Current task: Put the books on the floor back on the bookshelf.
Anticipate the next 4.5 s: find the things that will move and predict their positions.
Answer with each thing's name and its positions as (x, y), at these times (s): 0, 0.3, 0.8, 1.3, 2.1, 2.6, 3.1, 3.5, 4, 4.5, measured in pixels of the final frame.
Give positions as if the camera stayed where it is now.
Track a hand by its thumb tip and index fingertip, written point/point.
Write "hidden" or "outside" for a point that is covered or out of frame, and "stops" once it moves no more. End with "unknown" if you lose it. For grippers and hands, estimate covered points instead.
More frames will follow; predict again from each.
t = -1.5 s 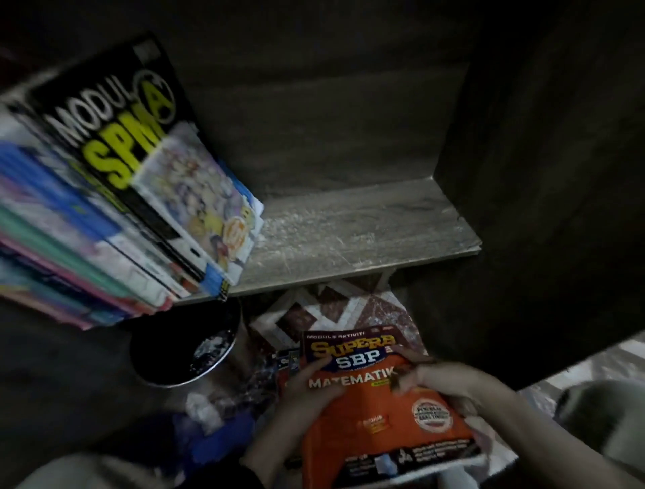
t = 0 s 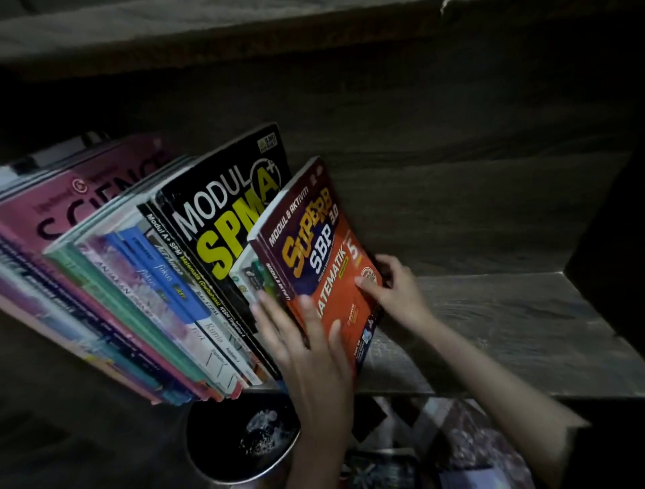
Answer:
stack of books with grey Ekonomi Asas cover: (381, 470) (381, 470) (381, 470) outside outside outside outside outside (411, 245) (381, 252)
left hand: (338, 319)/(293, 289) (342, 347)/(293, 313) (352, 428)/(358, 408) outside outside outside outside outside/(391, 454) (398, 310)/(383, 231) (405, 331)/(377, 269)
right hand: (353, 279)/(372, 257) (357, 288)/(368, 270) (416, 365)/(397, 358) outside outside outside outside outside (435, 309)/(441, 209) (413, 287)/(420, 208)

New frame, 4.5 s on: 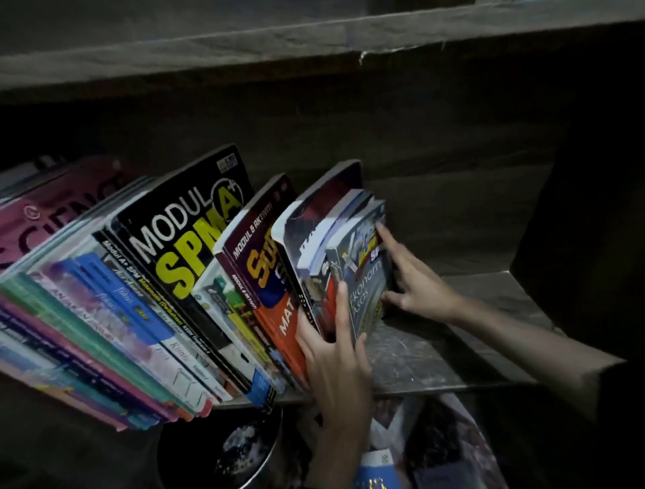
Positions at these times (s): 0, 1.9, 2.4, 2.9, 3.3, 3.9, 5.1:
stack of books with grey Ekonomi Asas cover: (341, 262) (310, 274) stops
purple and green novel: hidden hidden hidden outside (445, 281) (377, 266) (390, 270)

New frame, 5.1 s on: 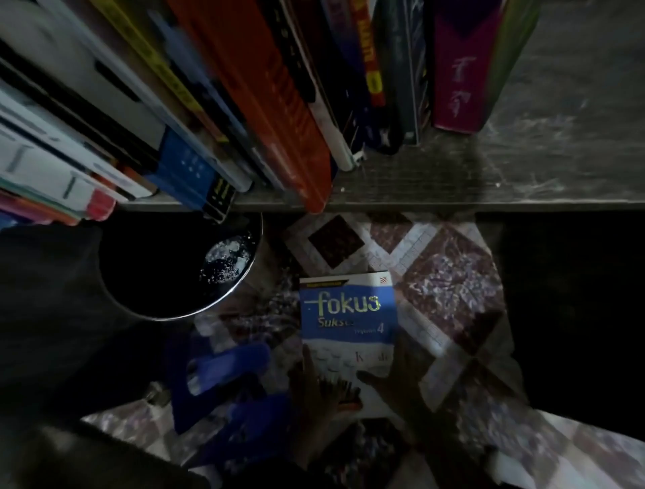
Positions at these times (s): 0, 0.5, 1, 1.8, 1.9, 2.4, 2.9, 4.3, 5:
blue and white Fokus Kimia book: hidden hidden (466, 468) hidden hidden outside outside hidden hidden

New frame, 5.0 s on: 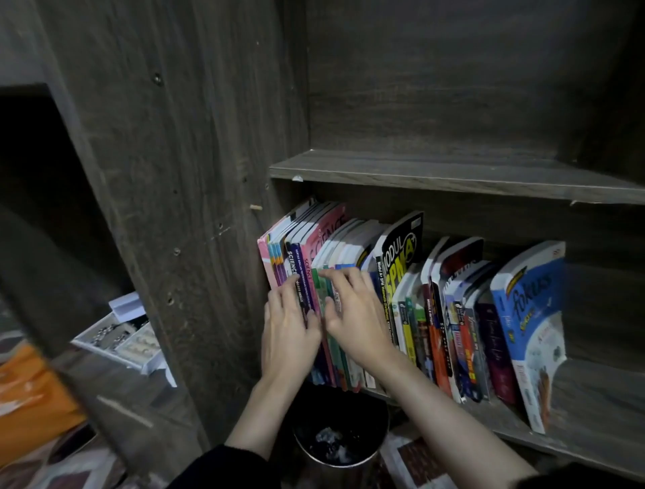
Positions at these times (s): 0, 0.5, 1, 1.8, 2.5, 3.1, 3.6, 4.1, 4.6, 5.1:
teal PBD Fizik workbook: hidden (288, 290) (290, 300) (295, 346) (309, 427) (379, 426) (390, 389) (392, 329) (396, 292) (384, 308)
black Modul SPM book: (397, 264) (397, 264) (397, 264) (397, 264) (397, 264) (406, 290) (418, 292) (419, 285) (420, 275) (419, 281)
left hand: (311, 308)/(297, 273) (299, 297)/(279, 246) (296, 315)/(284, 270) (293, 320)/(271, 273) (309, 365)/(308, 314) (363, 365)/(369, 308) (376, 320)/(376, 263) (372, 281)/(375, 237) (396, 308)/(383, 267) (393, 377)/(379, 315)
right hand: (328, 298)/(319, 269) (298, 302)/(304, 230) (313, 305)/(301, 232) (310, 307)/(302, 232) (366, 292)/(373, 238) (398, 295)/(401, 239) (410, 295)/(415, 241) (410, 296)/(413, 241) (401, 299)/(404, 242) (394, 295)/(400, 239)

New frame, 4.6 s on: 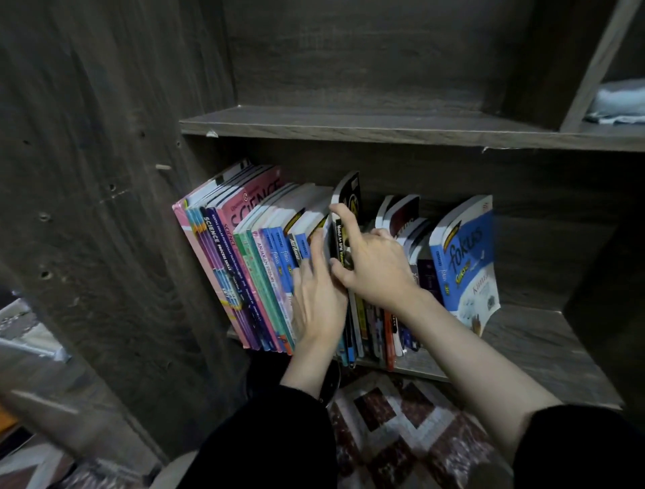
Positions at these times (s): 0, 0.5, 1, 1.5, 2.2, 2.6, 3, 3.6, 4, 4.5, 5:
blue and white Fokus Kimia book: (467, 264) (467, 264) (467, 264) (467, 270) (378, 329) (256, 384) (226, 375) (249, 371) (260, 331) (238, 307) (285, 301)
teal PBD Fizik workbook: (329, 252) (320, 270) hidden hidden hidden hidden hidden hidden hidden hidden hidden
black Modul SPM book: (346, 232) (343, 238) (339, 216) (339, 216) (339, 216) (339, 216) (339, 216) (337, 208) (345, 198) (346, 223) (348, 224)
left hand: (330, 269)/(314, 228) (332, 336)/(313, 277) (352, 317)/(327, 263) (458, 272)/(426, 221) (380, 278)/(381, 227) (221, 313)/(211, 263) (206, 303)/(204, 257) (225, 287)/(221, 238) (209, 253)/(197, 184) (186, 248)/(184, 203) (270, 226)/(261, 176)
right hand: (332, 258)/(332, 200) (325, 256)/(327, 197) (405, 259)/(430, 221) (442, 351)/(467, 289) (356, 384)/(381, 307) (313, 236)/(308, 209) (304, 262)/(291, 221) (304, 260)/(308, 234) (329, 247)/(324, 212) (322, 267)/(328, 242) (320, 263)/(328, 239)

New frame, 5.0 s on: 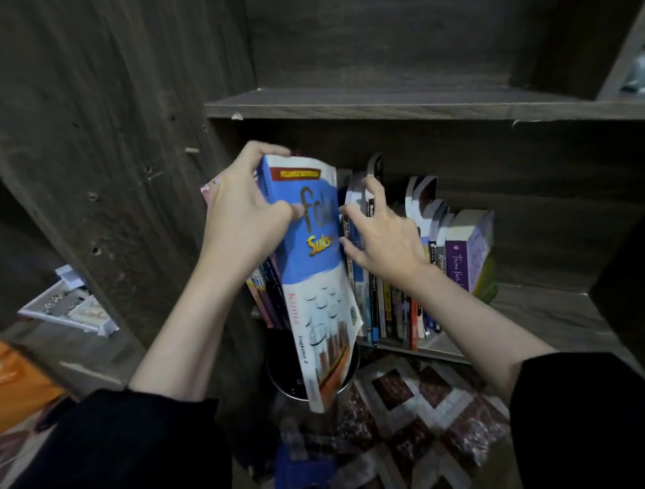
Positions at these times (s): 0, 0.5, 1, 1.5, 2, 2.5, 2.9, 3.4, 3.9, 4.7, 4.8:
blue and white Fokus Kimia book: (312, 277) (309, 255) (299, 277) (324, 275) (324, 242) (321, 258) (337, 275) (331, 269) (334, 263) (331, 250) (331, 250)
black Modul SPM book: (373, 202) (375, 204) (374, 205) (384, 207) (385, 207) (389, 205) (372, 199) (363, 205) (363, 208) (360, 223) (360, 223)
left hand: (299, 204)/(290, 154) (300, 200)/(289, 145) (284, 214)/(289, 169) (326, 217)/(325, 169) (322, 197)/(327, 142) (302, 232)/(293, 192) (331, 261)/(320, 226) (349, 299)/(320, 259) (370, 335)/(330, 288) (389, 290)/(328, 255) (395, 289)/(330, 252)
right hand: (343, 243)/(351, 219) (347, 245)/(354, 219) (346, 245)/(353, 221) (352, 246)/(361, 220) (352, 246)/(359, 218) (354, 244)/(362, 219) (344, 247)/(347, 222) (342, 248)/(339, 223) (343, 244)/(339, 222) (404, 315)/(470, 265) (402, 312)/(470, 264)

